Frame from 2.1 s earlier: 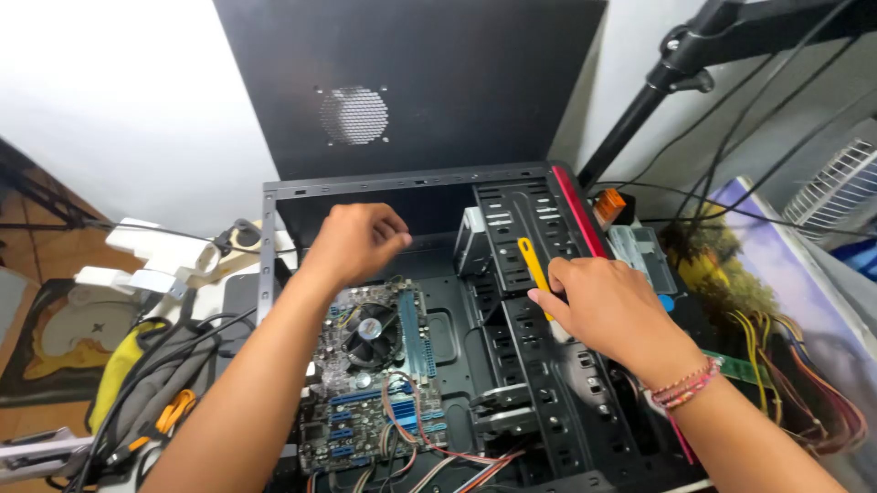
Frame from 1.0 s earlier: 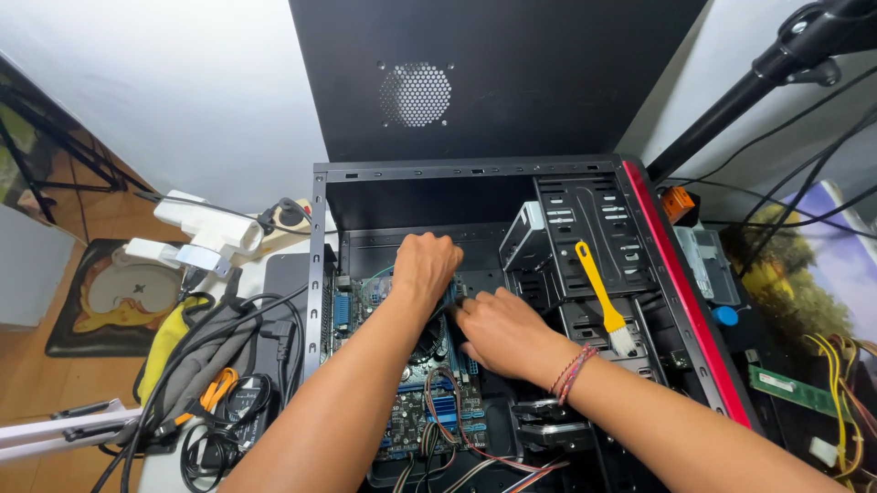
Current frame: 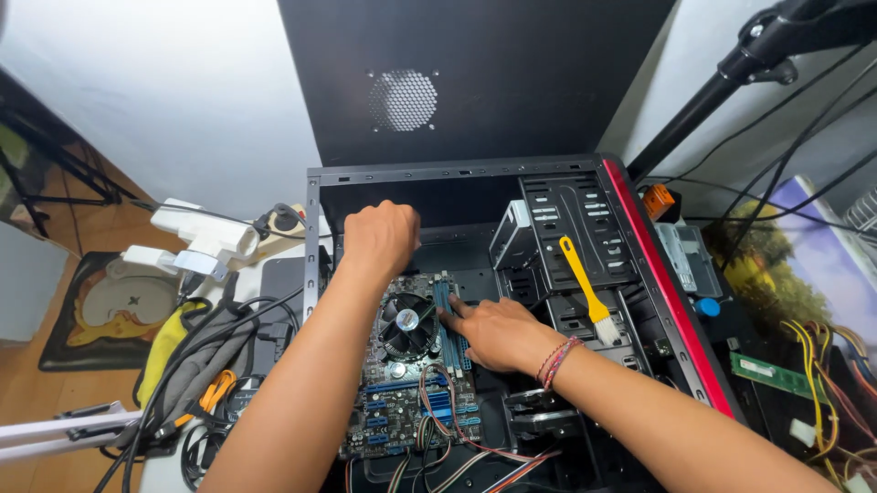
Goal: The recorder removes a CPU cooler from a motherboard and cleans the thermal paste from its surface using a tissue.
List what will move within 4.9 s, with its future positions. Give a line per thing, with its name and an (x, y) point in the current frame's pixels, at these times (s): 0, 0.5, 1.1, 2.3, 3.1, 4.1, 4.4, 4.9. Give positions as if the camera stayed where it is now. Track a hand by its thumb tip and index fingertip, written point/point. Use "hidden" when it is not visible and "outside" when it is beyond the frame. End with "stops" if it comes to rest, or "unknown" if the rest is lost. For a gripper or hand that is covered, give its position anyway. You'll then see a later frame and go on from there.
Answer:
round CPU cooler with fan and heatsink: (407, 325) (407, 325) (407, 325) (418, 343) (418, 341) (417, 326) (417, 324) (409, 321)
left hand: (407, 241)/(404, 239) (371, 289)/(362, 297) (433, 271)/(433, 252) (404, 349)/(407, 314) (402, 348)/(410, 311) (414, 354)/(421, 307) (414, 352)/(421, 305) (396, 265)/(419, 238)
right hand: (472, 355)/(440, 312) (472, 357)/(446, 316) (468, 345)/(448, 314) (441, 361)/(460, 352) (439, 359)/(460, 352) (437, 365)/(462, 349) (441, 359)/(461, 347) (407, 374)/(406, 369)

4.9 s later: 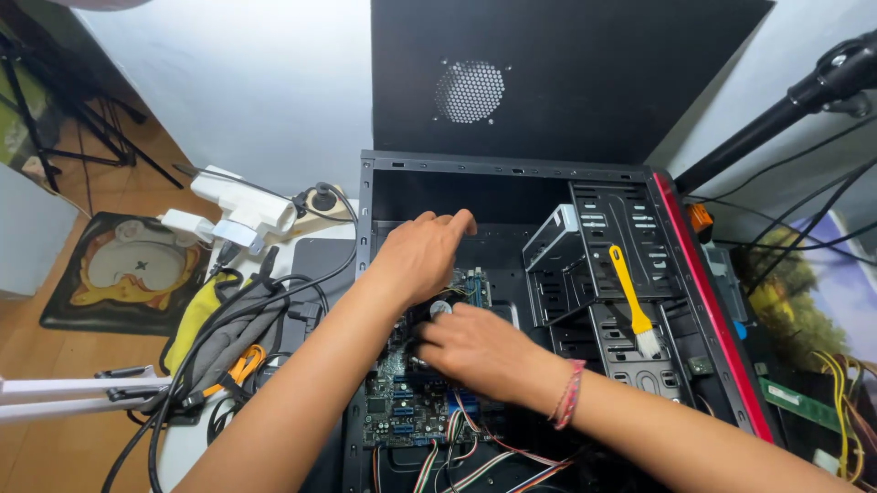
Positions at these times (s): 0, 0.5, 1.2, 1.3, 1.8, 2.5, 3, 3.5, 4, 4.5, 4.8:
left hand: (440, 254)/(466, 230) (442, 254)/(455, 227) (443, 262)/(454, 232) (440, 262)/(453, 238) (426, 279)/(450, 267) (431, 280)/(446, 266) (431, 296)/(434, 291) (412, 331)/(413, 323) (415, 334)/(417, 324) (414, 339)/(418, 321) (415, 339)/(419, 330)
right hand: (441, 363)/(440, 358) (419, 356)/(395, 330) (414, 361)/(394, 341) (413, 362)/(395, 340) (415, 362)/(400, 338) (423, 353)/(413, 337) (478, 342)/(473, 282) (457, 345)/(447, 268) stops

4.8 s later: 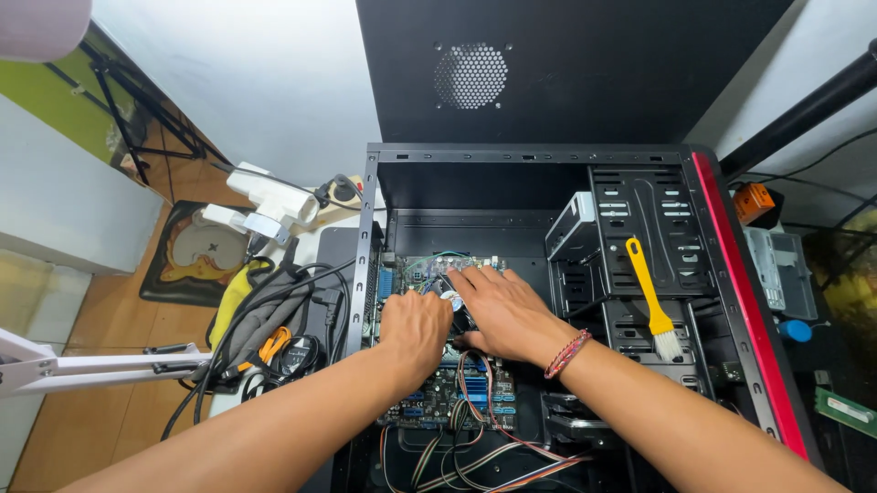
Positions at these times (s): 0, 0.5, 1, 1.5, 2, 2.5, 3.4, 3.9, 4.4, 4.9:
round CPU cooler with fan and heatsink: (455, 305) (452, 305) (450, 305) (450, 306) (450, 307) (450, 306) (450, 307) (453, 300) (441, 297) (436, 300)
left hand: (427, 336)/(432, 327) (424, 340)/(429, 334) (425, 341)/(432, 330) (422, 332)/(424, 331) (421, 334)/(423, 328) (425, 335)/(429, 328) (468, 305)/(459, 228) (460, 232)/(466, 221) (467, 186)/(455, 186) (468, 181)/(456, 180)
right hand: (462, 344)/(454, 273) (463, 344)/(453, 272) (462, 345)/(454, 274) (463, 346)/(456, 274) (463, 348)/(459, 273) (463, 349)/(457, 273) (492, 283)/(485, 253) (486, 247)/(490, 222) (445, 332)/(445, 265) (443, 338)/(446, 275)

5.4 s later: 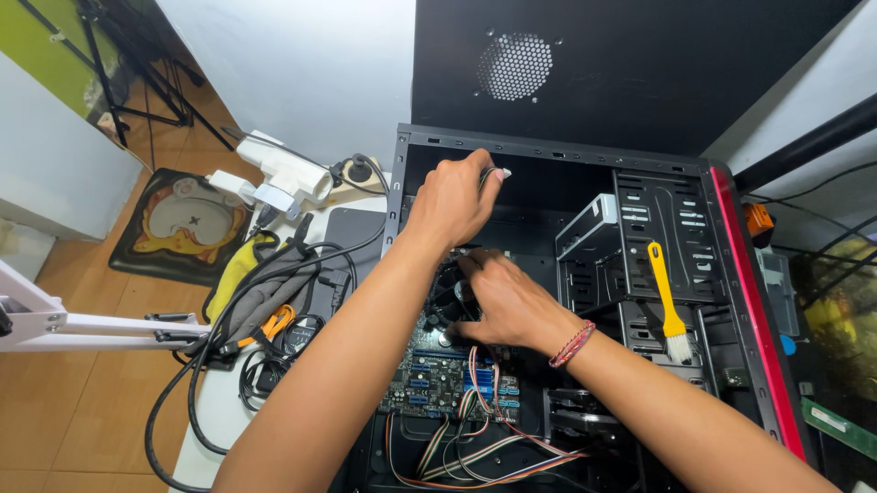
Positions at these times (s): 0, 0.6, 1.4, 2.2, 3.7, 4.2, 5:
round CPU cooler with fan and heatsink: (454, 294) (486, 287) (535, 294) (572, 295) (588, 293) (616, 282) (710, 218)
left hand: (499, 173)/(486, 172) (502, 164)/(489, 173) (510, 169)/(494, 175) (513, 195)/(496, 206) (536, 174)/(536, 175) (536, 184)/(542, 219) (706, 285)/(718, 155)
right hand: (454, 333)/(465, 265) (486, 322)/(495, 251) (553, 326)/(503, 249) (629, 260)/(553, 266) (617, 256)/(583, 279) (660, 236)/(596, 254) (791, 183)/(708, 181)

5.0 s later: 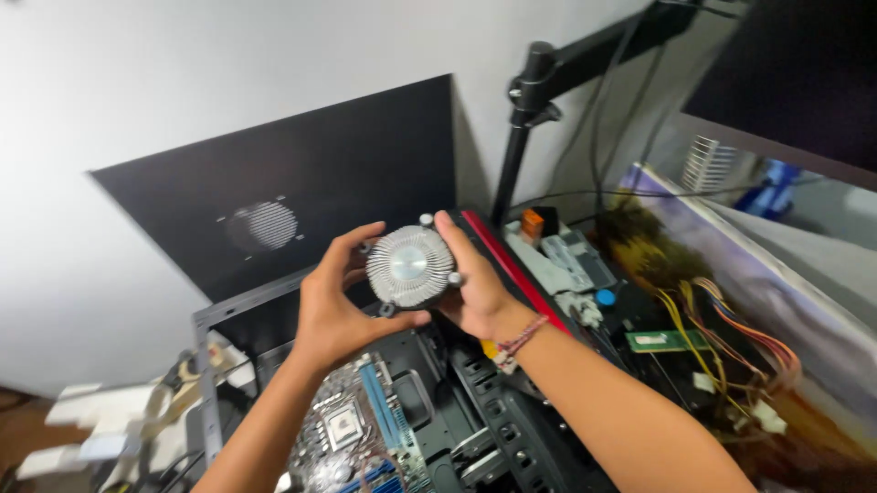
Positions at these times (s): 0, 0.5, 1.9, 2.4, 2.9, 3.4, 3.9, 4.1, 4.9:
round CPU cooler with fan and heatsink: (410, 266) (412, 250) (399, 268) (404, 251) (415, 261) (422, 263) (432, 267) (431, 268) (429, 261)
left hand: (427, 317)/(383, 226) (425, 289)/(388, 221) (410, 319)/(364, 230) (397, 304)/(370, 240) (398, 299)/(379, 258) (377, 295)/(378, 259) (374, 290)/(378, 269) (374, 293)/(378, 271) (425, 315)/(382, 230)
right hand: (446, 216)/(402, 238) (442, 213)/(434, 244) (411, 314)/(405, 228) (408, 298)/(409, 203) (427, 305)/(414, 217) (434, 304)/(425, 222) (448, 307)/(438, 225) (444, 311)/(435, 229) (464, 216)/(464, 195)

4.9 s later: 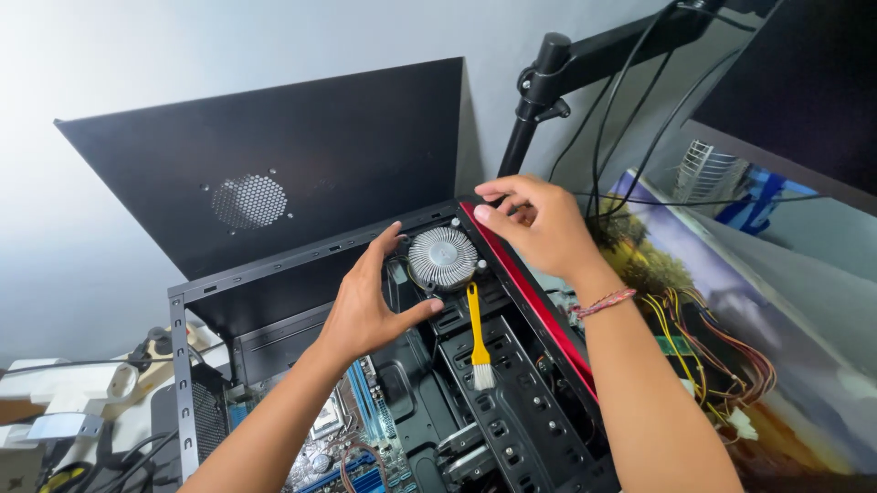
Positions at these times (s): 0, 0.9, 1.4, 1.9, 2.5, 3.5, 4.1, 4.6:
round CPU cooler with fan and heatsink: (443, 257) (451, 247) (440, 261) (454, 260) (454, 259) hidden hidden (438, 238)
white tissue: (551, 281) (551, 281) (551, 281) (537, 256) (599, 224) (431, 264) (433, 269) (436, 278)
left hand: (438, 312)/(395, 226) (439, 297)/(403, 223) (424, 309)/(392, 233) (443, 313)/(408, 236) (447, 310)/(409, 231) (391, 280)/(399, 279) (390, 257)/(393, 244) (391, 280)/(393, 262)
right hand: (481, 213)/(480, 193) (636, 251)/(625, 248) (593, 275)/(587, 272) (567, 277)/(567, 274) (636, 193)/(640, 191) (488, 185)/(475, 180) (483, 241)/(470, 236) (489, 255)/(480, 241)

